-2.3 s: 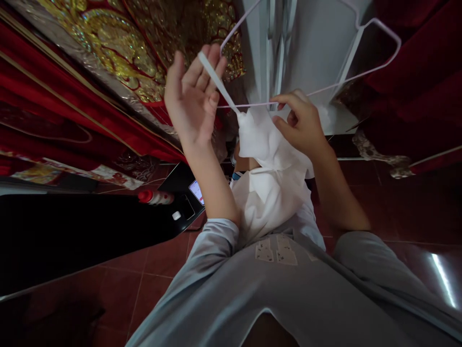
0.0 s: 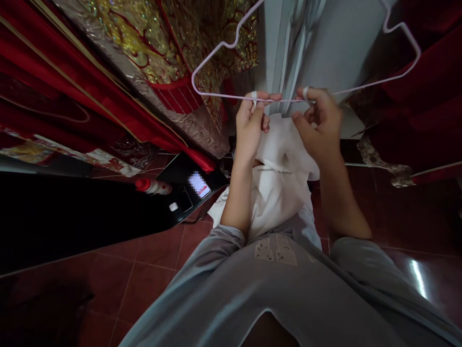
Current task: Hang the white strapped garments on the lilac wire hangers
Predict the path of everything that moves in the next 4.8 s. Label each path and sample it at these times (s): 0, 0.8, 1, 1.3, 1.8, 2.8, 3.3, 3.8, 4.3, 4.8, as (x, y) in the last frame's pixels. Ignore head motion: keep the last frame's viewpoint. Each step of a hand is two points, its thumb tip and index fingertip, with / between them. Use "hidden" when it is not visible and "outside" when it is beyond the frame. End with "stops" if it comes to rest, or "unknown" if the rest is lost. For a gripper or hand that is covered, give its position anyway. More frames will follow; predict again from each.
lilac wire hanger: (303, 99) (317, 97) (321, 98) (321, 97) (318, 97) (322, 93) (323, 93) (312, 94) (323, 103) (319, 102)
white strapped garment: (278, 172) (278, 170) (280, 170) (280, 170) (279, 171) (285, 165) (285, 166) (279, 170) (282, 171) (278, 167)
left hand: (263, 97)/(268, 96) (199, 93)/(208, 80) (211, 93)/(220, 78) (238, 62)/(235, 74) (231, 82)/(224, 70) (228, 91)/(235, 92) (227, 93)/(235, 94) (233, 97)/(242, 97) (245, 97)/(249, 97) (153, 73)/(190, 40)
right hand: (295, 116)/(298, 95) (308, 112)/(311, 101) (310, 112)/(311, 102) (309, 112)/(310, 102) (305, 116)/(307, 103) (430, 44)/(424, 20) (404, 38)/(406, 8) (293, 126)/(289, 98) (279, 132)/(286, 103) (277, 130)/(283, 102)

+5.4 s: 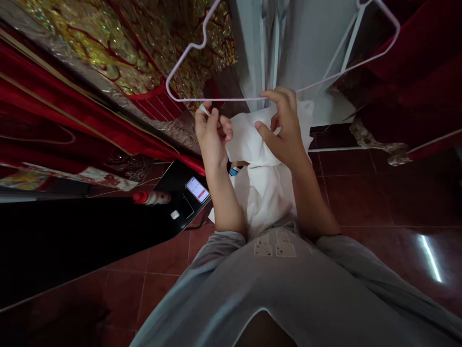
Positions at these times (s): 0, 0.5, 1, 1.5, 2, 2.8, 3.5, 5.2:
lilac wire hanger: (289, 93) (286, 92) (280, 90) (286, 90) (289, 88) (295, 92) (304, 91) (289, 86)
white strapped garment: (266, 166) (265, 166) (271, 165) (272, 164) (275, 162) (271, 167) (272, 166) hidden
left hand: (214, 107)/(212, 107) (209, 101)/(211, 100) (221, 94)/(232, 97) (223, 97)/(231, 99) (225, 96)/(235, 98) (192, 116)/(195, 102) (203, 64)/(204, 62) (204, 99)/(214, 103)
right hand: (259, 127)/(259, 97) (258, 124)/(259, 94) (288, 83)/(294, 54) (388, 3)/outside outside/(456, 4) (314, 89)/(293, 99) (314, 96)/(298, 89) unknown

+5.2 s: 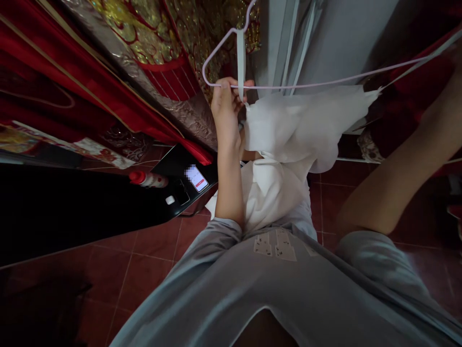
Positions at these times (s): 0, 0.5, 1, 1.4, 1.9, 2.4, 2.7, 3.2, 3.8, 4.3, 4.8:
lilac wire hanger: (318, 84) (320, 85) (313, 85) (317, 91) (316, 92) (318, 93) (312, 92) (316, 84) (317, 88) (313, 89) (317, 87)
left hand: (224, 83)/(234, 89) (224, 84)/(234, 89) (225, 86)/(236, 91) (235, 90)/(254, 91) (230, 34)/(255, 30) (186, 73)/(192, 59) (249, 85)/(254, 79) (252, 83)/(258, 81) (250, 84)/(256, 82) (253, 82)/(253, 81) (254, 77)/(255, 82)

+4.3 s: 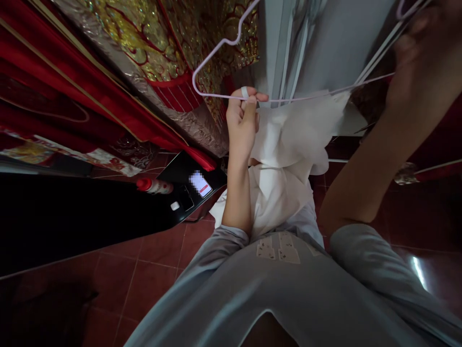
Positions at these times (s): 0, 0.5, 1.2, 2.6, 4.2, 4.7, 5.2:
lilac wire hanger: (310, 96) (314, 95) (313, 100) (323, 101) (316, 95) (312, 95) (315, 100)
left hand: (252, 92)/(253, 92) (254, 88)/(255, 93) (208, 110)/(210, 96) (229, 53)/(230, 40) (229, 87)/(241, 84) (231, 88)/(242, 86) (239, 111)/(248, 113)

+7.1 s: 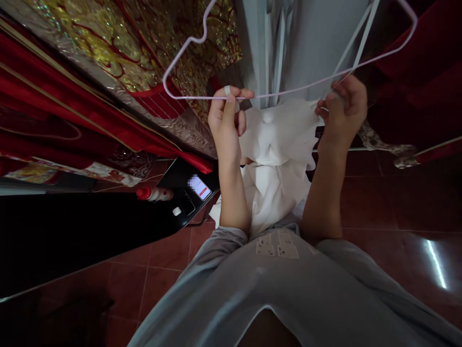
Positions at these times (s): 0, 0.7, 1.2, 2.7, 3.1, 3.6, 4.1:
lilac wire hanger: (292, 91) (288, 92) (290, 91) (312, 88) (307, 88) (302, 80) (305, 83)
left hand: (232, 92)/(240, 97) (228, 92)/(236, 93) (238, 91)/(238, 93) (215, 64)/(203, 64) (208, 99)/(209, 94) (213, 94)/(210, 89) (212, 96)/(207, 93)
right hand: (329, 98)/(340, 81) (388, 8)/(368, 6) (440, 23)/(414, 4) (302, 96)/(316, 68) (299, 97)/(306, 70) (388, 63)/(396, 40) outside/(413, 11)

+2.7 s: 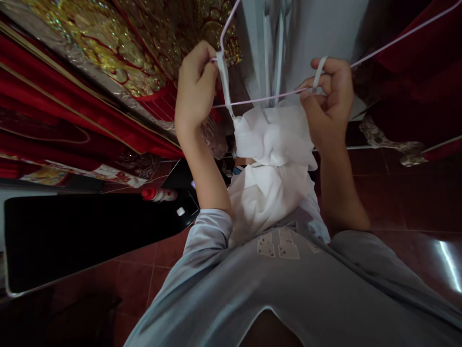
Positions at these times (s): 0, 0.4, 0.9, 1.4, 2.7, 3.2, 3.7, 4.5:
lilac wire hanger: (310, 88) (305, 89) (300, 81) (303, 83) (299, 92) (296, 93) (299, 91) (295, 85)
white strapped garment: (274, 167) (272, 168) (274, 164) (277, 160) (267, 168) (265, 168) (265, 165) (272, 167)
left hand: (215, 67)/(202, 68) (208, 102)/(209, 97) (213, 97)/(210, 92) (212, 99)/(207, 96) (216, 109)/(223, 110) (205, 95)/(227, 88) (163, 114)/(147, 90) (233, 93)/(245, 97)
right hand: (301, 96)/(313, 69) (297, 97)/(303, 71) (387, 61)/(393, 38) outside/(410, 8) (273, 122)/(284, 95) (270, 120)/(285, 95) (274, 125)/(284, 96) (320, 106)/(339, 77)

